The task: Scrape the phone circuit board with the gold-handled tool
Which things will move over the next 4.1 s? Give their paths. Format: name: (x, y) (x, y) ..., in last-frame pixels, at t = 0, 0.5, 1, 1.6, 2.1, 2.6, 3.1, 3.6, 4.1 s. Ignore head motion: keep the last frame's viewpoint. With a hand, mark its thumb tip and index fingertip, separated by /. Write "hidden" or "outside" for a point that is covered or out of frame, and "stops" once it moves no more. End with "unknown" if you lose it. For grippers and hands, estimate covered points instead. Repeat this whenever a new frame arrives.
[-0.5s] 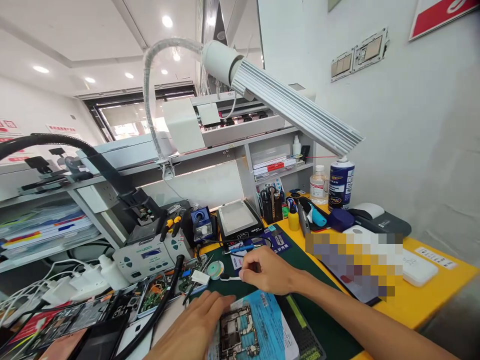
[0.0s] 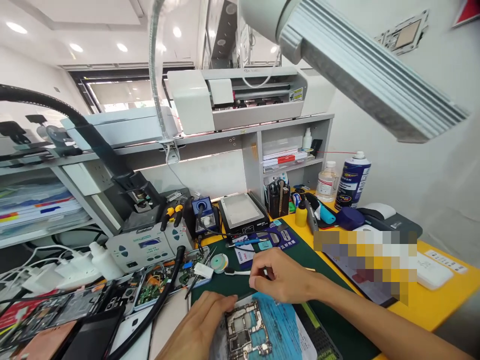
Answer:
phone circuit board: (245, 322) (243, 314) (241, 298) (256, 317) (240, 300) (243, 315) (245, 314) (247, 305) (243, 298)
right hand: (251, 283)/(257, 290) (249, 295)/(245, 293) (245, 283)/(249, 290) (242, 290)/(247, 298) (246, 292)/(238, 282) (250, 293)/(244, 290) (254, 284)/(250, 285) (254, 274)/(249, 277) (252, 285)/(246, 271)

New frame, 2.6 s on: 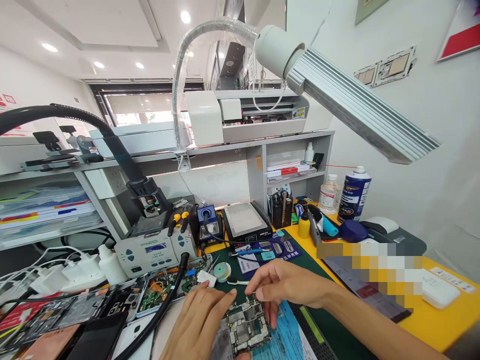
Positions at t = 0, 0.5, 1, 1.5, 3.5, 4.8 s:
phone circuit board: (247, 324) (248, 322) (251, 314) (247, 306) (246, 341) (245, 346)
gold-handled scraper knife: hidden hidden hidden hidden (303, 280) (259, 291)
left hand: (238, 344)/(234, 294) (237, 341)/(232, 309) (235, 340)/(235, 312) (237, 332)/(238, 302) outside/(240, 315) outside/(240, 323)
right hand: (255, 300)/(248, 298) (259, 290)/(255, 293) (259, 281)/(254, 285) (257, 292)/(250, 279) (276, 270)/(278, 270) (245, 308)/(250, 312)

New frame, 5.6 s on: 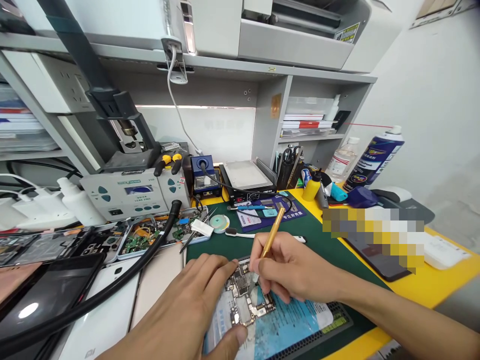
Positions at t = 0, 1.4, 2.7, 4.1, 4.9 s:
gold-handled scraper knife: (268, 245) (266, 245) (261, 244) (255, 241) (257, 241)
right hand: (255, 270)/(257, 272) (246, 277)/(254, 277) (241, 255)/(253, 264) stops

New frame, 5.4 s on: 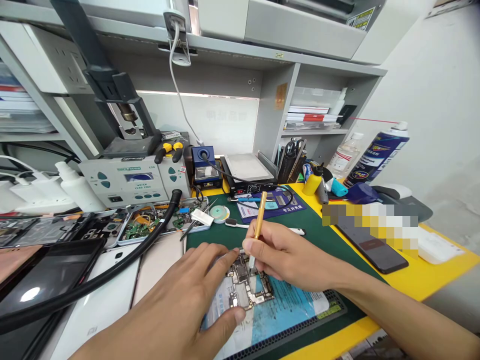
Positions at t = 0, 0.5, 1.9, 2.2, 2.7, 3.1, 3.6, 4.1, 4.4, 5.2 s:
gold-handled scraper knife: (257, 229) (256, 230) (255, 229) (255, 229) (257, 231) (260, 232) (257, 228) (258, 227) (262, 222) (275, 216)
left hand: (235, 305)/(244, 259) (236, 308)/(244, 262) (237, 305)/(245, 259) (239, 307)/(246, 261) (237, 308)/(245, 261) (237, 306)/(245, 260) (237, 309)/(245, 262) (236, 309)/(241, 254) (233, 292)/(239, 261) (242, 269)/(245, 280)
right hand: (239, 245)/(252, 252) (240, 248)/(252, 256) (241, 241)/(249, 255) (241, 241)/(249, 255) (244, 248)/(253, 261) (245, 251)/(256, 264) (242, 241)/(250, 255) (241, 240)/(252, 251) (241, 235)/(252, 246) (249, 227)/(258, 236)

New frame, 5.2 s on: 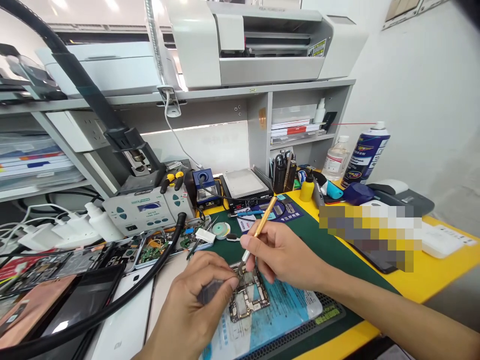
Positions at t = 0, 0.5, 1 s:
left hand: (236, 278)/(239, 289) (227, 273)/(230, 281) (228, 267)/(229, 284)

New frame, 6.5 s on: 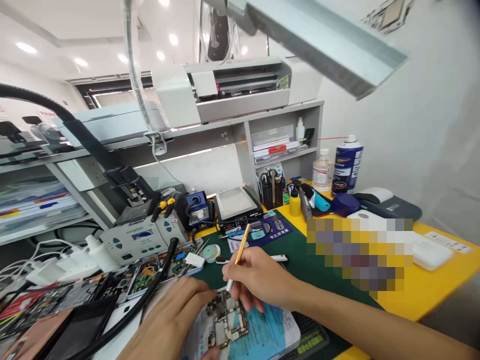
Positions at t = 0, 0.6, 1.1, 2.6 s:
gold-handled scraper knife: (239, 257) (240, 264) (240, 266) (237, 275)
left hand: (213, 338)/(221, 292) (218, 345)/(220, 290) (212, 328)/(220, 293) (220, 339)/(219, 291)
right hand: (222, 272)/(226, 280) (223, 278)/(230, 285) (222, 284)/(231, 291) (219, 296)/(224, 306)

